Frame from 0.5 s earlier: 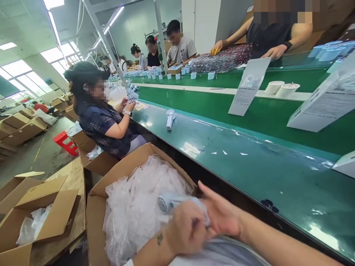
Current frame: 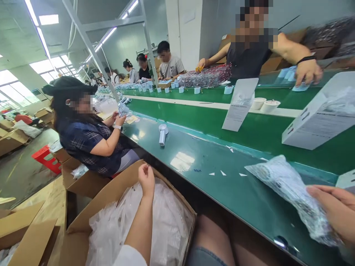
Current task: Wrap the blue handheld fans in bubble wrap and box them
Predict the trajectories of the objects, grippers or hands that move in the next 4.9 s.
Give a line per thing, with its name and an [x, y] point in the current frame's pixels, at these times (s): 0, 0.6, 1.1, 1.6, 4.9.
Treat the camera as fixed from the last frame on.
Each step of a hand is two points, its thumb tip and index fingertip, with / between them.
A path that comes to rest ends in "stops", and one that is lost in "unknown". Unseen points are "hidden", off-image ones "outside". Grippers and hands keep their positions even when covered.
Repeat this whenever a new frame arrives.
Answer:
light blue handheld fan: [230, 226] [300, 196] stops
bubble wrap bag: [232, 228] [300, 196] stops
light blue handheld fan: [163, 134] [188, 167] [212, 210] [216, 231] outside
bubble wrap bag: hidden hidden hidden [176, 208] outside
left hand: [153, 163]/[150, 162] [184, 184]/[184, 185] [182, 224]/[181, 217] [180, 201]/[179, 206] unknown

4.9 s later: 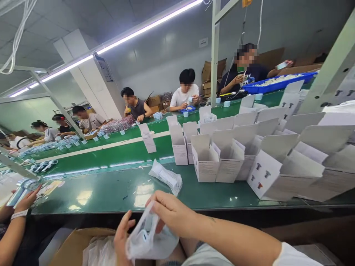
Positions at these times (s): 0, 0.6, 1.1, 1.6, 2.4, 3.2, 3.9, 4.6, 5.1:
light blue handheld fan: [149, 238] [157, 125] [167, 130] [174, 133] [176, 137] [177, 141] hidden hidden hidden
bubble wrap bag: [150, 236] [157, 125] [167, 130] [174, 133] [176, 135] [178, 138] [176, 138] hidden hidden
small white product box: [179, 144] [179, 144] [180, 138] [182, 140] [183, 141] [177, 139] [177, 135] [169, 139] [135, 138]
right hand: [150, 210]/[150, 215] [179, 152]/[172, 143] [176, 148]/[175, 145] [178, 147]/[178, 143] [174, 157]/[176, 146] [172, 155]/[180, 147] [174, 148]/[178, 140] [186, 165]/[181, 156] unknown

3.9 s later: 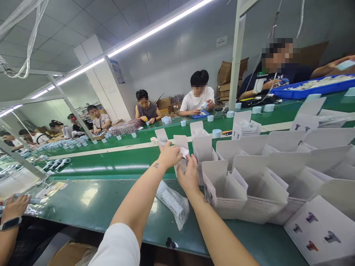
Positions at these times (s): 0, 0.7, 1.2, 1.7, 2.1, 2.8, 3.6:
light blue handheld fan: [173, 202] [173, 202] [173, 202] [173, 202] [161, 204] [146, 171] [166, 173]
bubble wrap bag: [173, 202] [173, 202] [173, 202] [173, 202] [162, 205] [148, 170] [169, 167]
small white product box: [183, 157] [173, 160] [135, 150] [129, 151] stops
small white product box: [223, 191] [223, 191] [213, 186] [205, 182] [198, 179] [166, 196] [162, 202]
left hand: [180, 154]/[178, 157] [181, 166]/[182, 159] [136, 152]/[139, 151] [153, 172]/[155, 167] [155, 207]/[162, 199] [137, 176]/[135, 165] [168, 190]/[167, 164]
right hand: [180, 165]/[186, 155] [194, 196]/[188, 183] unknown

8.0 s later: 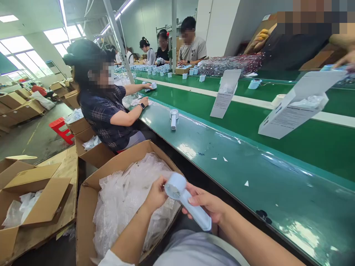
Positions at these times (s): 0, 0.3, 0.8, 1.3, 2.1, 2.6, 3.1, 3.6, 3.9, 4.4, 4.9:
light blue handheld fan: [187, 199] [190, 204] [200, 208] [203, 205] [208, 205] [259, 176] [289, 175] stops
bubble wrap bag: [165, 180] [163, 187] [178, 175] [182, 176] [206, 205] [259, 177] [289, 175] stops
light blue handheld fan: [174, 118] [174, 118] [174, 118] [174, 118] [174, 118] [174, 118] [174, 118] [176, 117] [176, 123] [184, 205] [205, 217]
bubble wrap bag: hidden hidden hidden hidden hidden hidden hidden hidden hidden [175, 184] [187, 182]
left hand: [174, 190]/[171, 186] [165, 182]/[161, 187] [174, 197]/[180, 202] [184, 196]/[188, 200] [192, 204]/[193, 206] [160, 159]/[162, 160] [157, 158]/[155, 162] [166, 186]/[164, 180] [158, 178]/[160, 179] [176, 186]/[174, 189] [181, 189]/[182, 193]
right hand: [189, 203]/[177, 190] [189, 205]/[186, 196] [198, 207]/[192, 192] [202, 197]/[203, 193] [233, 195]/[235, 206] [260, 179]/[261, 168] unknown

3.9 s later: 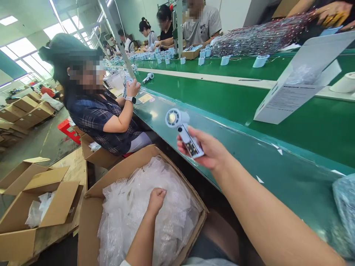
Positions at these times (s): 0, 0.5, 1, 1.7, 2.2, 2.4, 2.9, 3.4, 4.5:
light blue handheld fan: [184, 133] [200, 262] outside outside hidden hidden hidden hidden hidden
bubble wrap bag: hidden [186, 220] [205, 229] outside hidden hidden hidden hidden hidden
left hand: [165, 192]/[167, 193] [187, 227]/[185, 226] [196, 243]/[198, 245] outside unknown
right hand: [185, 132]/[180, 135] outside/[186, 235] outside/[223, 262] outside unknown

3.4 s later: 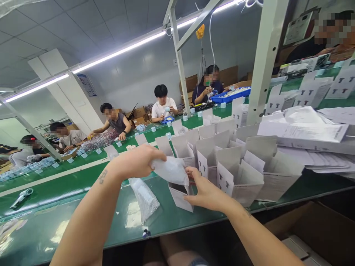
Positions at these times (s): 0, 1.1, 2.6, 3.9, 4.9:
light blue handheld fan: [144, 198] [144, 198] [133, 188] [137, 178] [102, 190]
bubble wrap bag: [144, 198] [144, 198] [133, 188] [137, 175] [102, 189]
bubble wrap bag: [170, 171] [189, 186] hidden hidden hidden
small white product box: [182, 191] [180, 190] [98, 163] stops
small white product box: [208, 163] [208, 163] [164, 175] [147, 195] [114, 189]
left hand: [150, 166]/[165, 163] [186, 203]/[186, 185] [126, 187]/[132, 180] [140, 156]/[136, 157] [108, 202]/[110, 205]
right hand: [186, 196]/[183, 172] [183, 198]/[181, 173] [163, 173]/[156, 166] [145, 193]/[146, 172] [116, 200]/[111, 179]

